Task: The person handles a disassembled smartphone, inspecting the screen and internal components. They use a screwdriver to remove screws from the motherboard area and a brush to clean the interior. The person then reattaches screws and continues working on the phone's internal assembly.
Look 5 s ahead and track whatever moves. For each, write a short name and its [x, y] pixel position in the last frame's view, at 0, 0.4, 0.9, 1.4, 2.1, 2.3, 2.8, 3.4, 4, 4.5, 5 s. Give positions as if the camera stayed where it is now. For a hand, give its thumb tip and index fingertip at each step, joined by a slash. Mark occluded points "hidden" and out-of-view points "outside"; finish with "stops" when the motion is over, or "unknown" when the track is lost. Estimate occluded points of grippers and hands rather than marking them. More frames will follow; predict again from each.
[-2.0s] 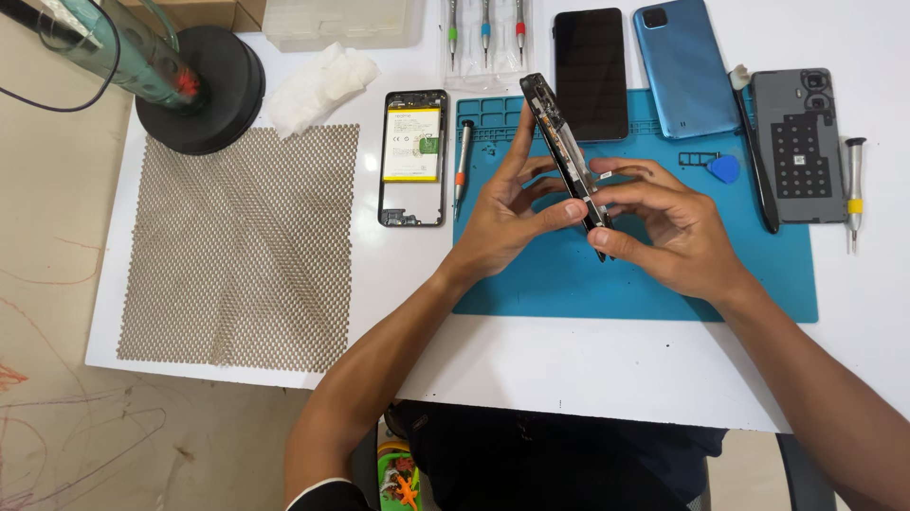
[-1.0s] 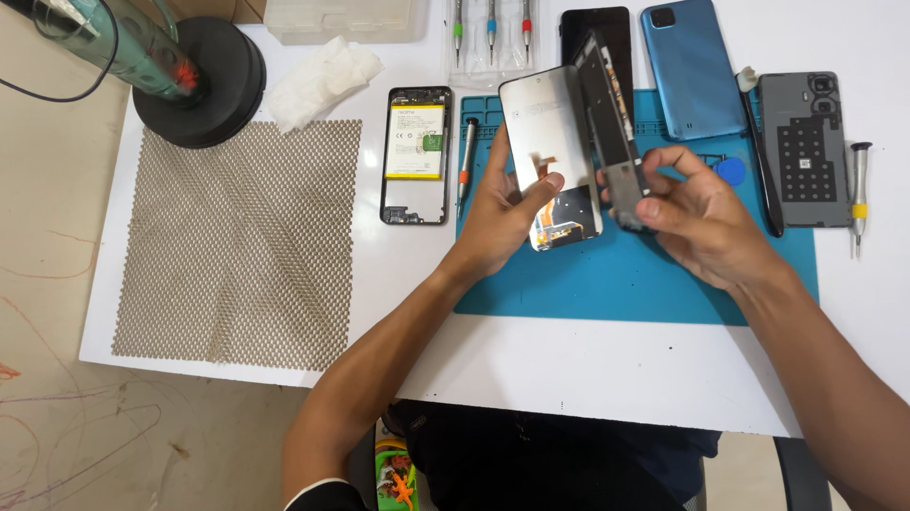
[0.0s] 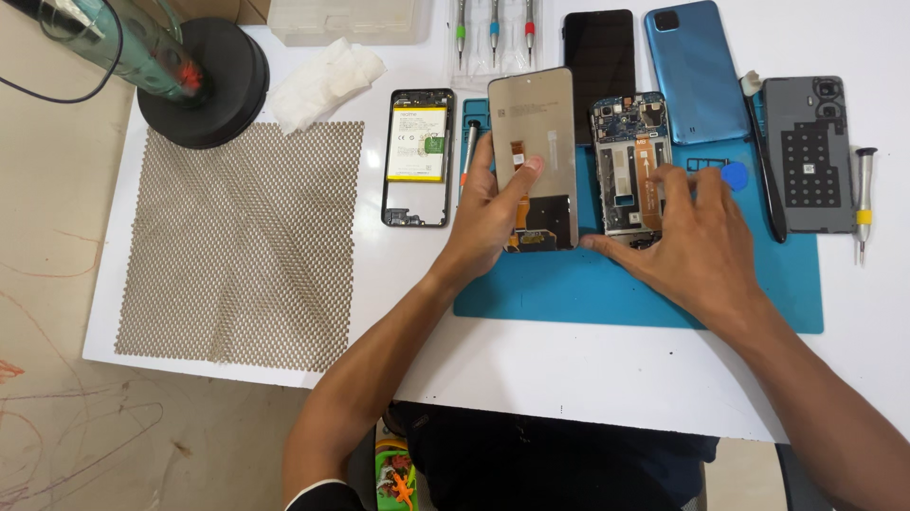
phone display panel with orange flex cable: [535, 160] [603, 198] [655, 192] [630, 195] [614, 211] [612, 213] [633, 204] [628, 203] [620, 209] [621, 208] [626, 199]
phone chassis with exposed motherboard: [633, 169] [635, 147] stops
left hand: [534, 162]/[529, 131] [593, 205]/[600, 156] [596, 229]/[612, 195] [582, 205]/[576, 198] [587, 211]/[548, 221] [590, 212]/[545, 225] [547, 179]/[557, 176] [575, 201]/[553, 218] [588, 210]/[559, 222] [588, 209]/[564, 215] [585, 209]/[560, 212]
right hand: [589, 254]/[662, 183] [629, 211]/[634, 169] [684, 166]/[691, 157] [663, 182]/[663, 168] [646, 193]/[645, 191] [644, 199]/[643, 197] [674, 183]/[673, 207] [670, 189]/[670, 202] [661, 197]/[662, 203] [659, 196]/[660, 196] [662, 196]/[665, 195]

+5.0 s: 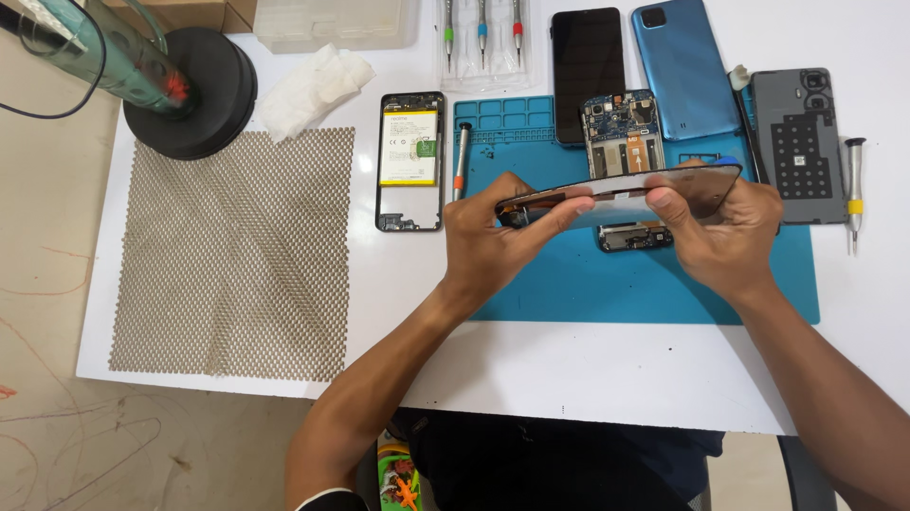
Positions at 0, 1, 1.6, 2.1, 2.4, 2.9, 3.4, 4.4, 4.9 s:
phone display panel with orange flex cable: [619, 199] [596, 188] [598, 170] [617, 172] [634, 178] [632, 188] [628, 172] [643, 221] [644, 225]
left hand: [577, 210]/[553, 215] [550, 209]/[544, 228] [563, 216]/[554, 244] [594, 216]/[565, 203] [589, 206]/[569, 222] [561, 198]/[552, 236] [549, 180]/[559, 213] [592, 236]/[591, 230] [598, 230]/[589, 232]
right hand: [654, 195]/[657, 193] [655, 183]/[672, 170] [688, 173]/[713, 132] [707, 158]/[708, 131] [627, 216]/[712, 130] [732, 141]/[717, 143] [677, 168]/[698, 128] [628, 211]/[673, 175] [715, 160]/[688, 194]

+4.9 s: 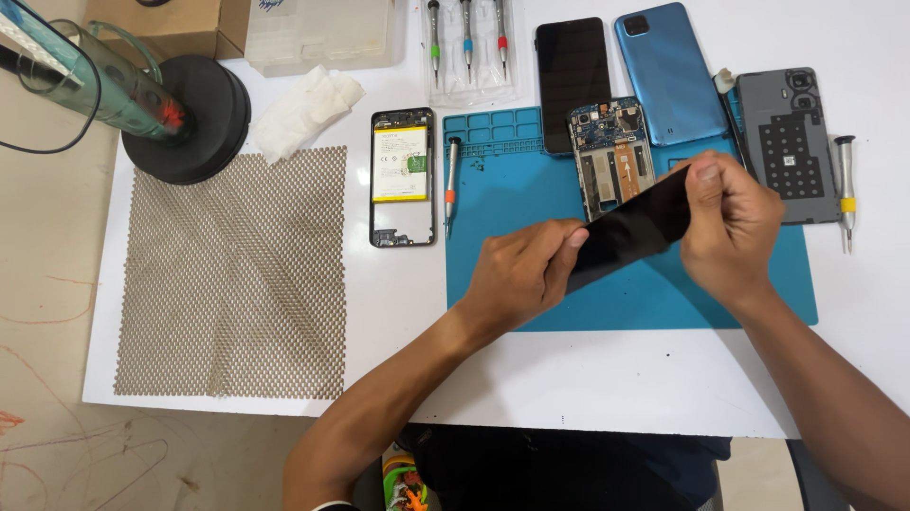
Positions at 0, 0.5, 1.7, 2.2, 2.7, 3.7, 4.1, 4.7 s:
phone display panel with orange flex cable: [630, 230] [596, 185] [632, 168] [641, 157] [637, 149] [627, 128] [616, 135] [595, 163]
left hand: [585, 237]/[576, 239] [592, 235]/[600, 222] [567, 244]/[568, 190] [565, 236]/[563, 187] [572, 229]/[567, 188] [538, 226]/[562, 178] [546, 230]/[558, 166] [565, 236]/[564, 164]
right hand: [696, 164]/[674, 197] [670, 171]/[671, 115] [676, 165]/[720, 90] [645, 206]/[728, 94] [654, 180]/[640, 162] [619, 210]/[627, 170] [625, 208]/[621, 165] [636, 207]/[620, 177]

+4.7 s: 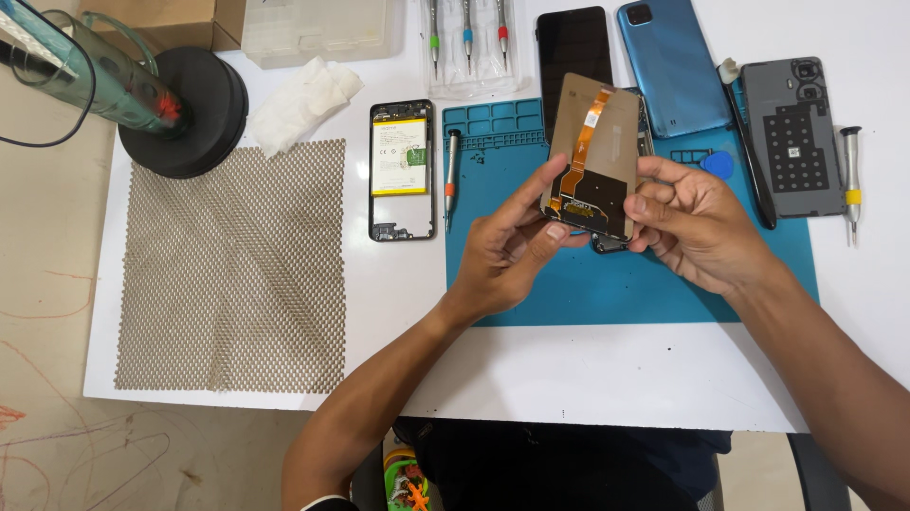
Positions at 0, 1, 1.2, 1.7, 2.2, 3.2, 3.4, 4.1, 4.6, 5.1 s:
phone display panel with orange flex cable: [593, 156] [591, 173] [591, 174] [595, 165] [607, 150] [636, 120] [643, 118] [612, 139] [603, 149] [602, 150]
left hand: [563, 232]/[561, 157] [570, 243]/[574, 197] [571, 245]/[575, 198] [567, 245]/[570, 181] [551, 221]/[552, 164] [573, 234]/[578, 218] [567, 233]/[573, 231] [565, 230]/[578, 232] stops
right hand: [636, 200]/[620, 169] [640, 203]/[616, 185] [640, 205]/[617, 187] [640, 203]/[624, 180] [638, 200]/[628, 165] [632, 202]/[635, 157] [631, 204]/[631, 155] [628, 207]/[615, 171] [627, 209]/[613, 187] [625, 209]/[608, 190]

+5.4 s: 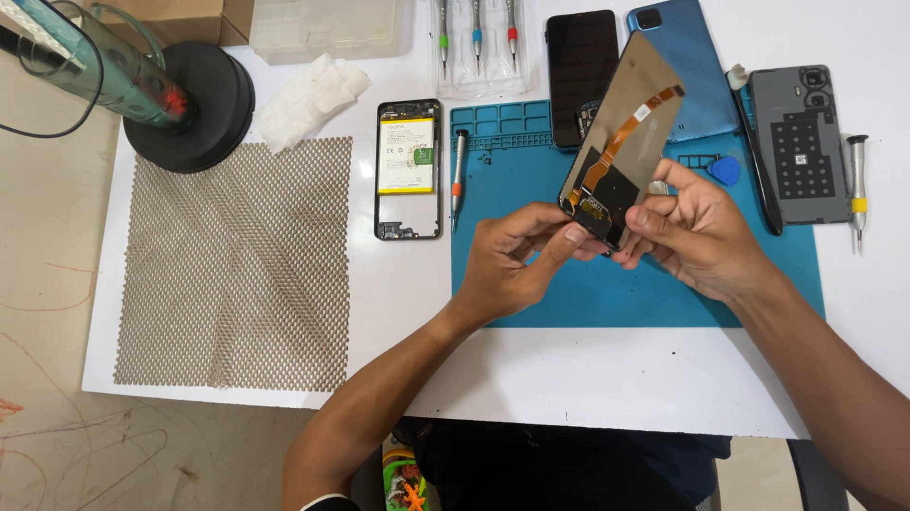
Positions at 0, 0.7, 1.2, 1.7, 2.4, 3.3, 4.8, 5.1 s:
phone display panel with orange flex cable: [621, 142] [659, 123] [645, 115] [674, 142] [643, 171] [619, 177] stops
left hand: [577, 236]/[588, 230] [566, 214]/[578, 192] [569, 214]/[568, 181] [591, 240]/[614, 227] [583, 228]/[591, 192] [571, 214]/[574, 181] stops
right hand: [637, 210]/[624, 181] [627, 220]/[627, 168] [672, 180]/[675, 182] [687, 178]/[669, 177] [670, 187]/[665, 169] [662, 191]/[649, 195] [642, 209]/[646, 188] [644, 209]/[646, 190]

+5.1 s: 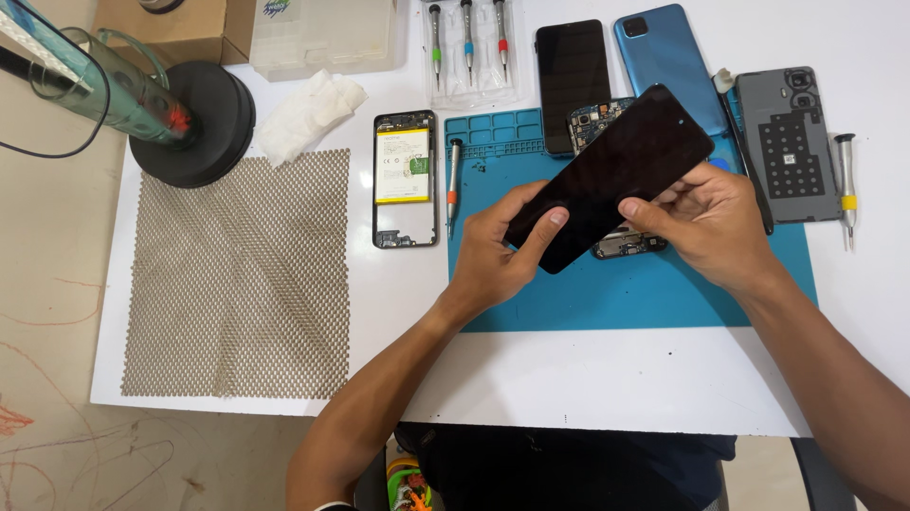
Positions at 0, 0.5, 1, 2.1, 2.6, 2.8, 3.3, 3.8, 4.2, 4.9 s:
phone display panel with orange flex cable: [610, 179] [611, 176] [625, 178] [405, 172] [409, 181] stops
phone chassis with exposed motherboard: [596, 124] [596, 124] [596, 124] [596, 124] [596, 124] [596, 124] [592, 181] [590, 177] [564, 182] [569, 180]
black-handled cleaning brush: [742, 152] [742, 152] [742, 152] [742, 152] [742, 152] [742, 152] [742, 152] [737, 154] [711, 135] [640, 153]
left hand: [564, 219]/[565, 189] [562, 216]/[561, 186] [589, 262]/[585, 214] [439, 205]/[372, 178] [515, 196]/[456, 146] [589, 207]/[543, 198] [573, 206]/[563, 183] [570, 203]/[564, 182] [547, 203]/[546, 178] [535, 182]/[554, 146]
right hand: [632, 208]/[633, 190] [638, 193]/[635, 192] [644, 181]/[630, 153] [644, 177]/[647, 160] [679, 161]/[687, 139] [654, 182]/[657, 162] [690, 164]/[690, 146] [738, 162]/[759, 135] [726, 149]/[728, 120] [649, 182]/[643, 167]

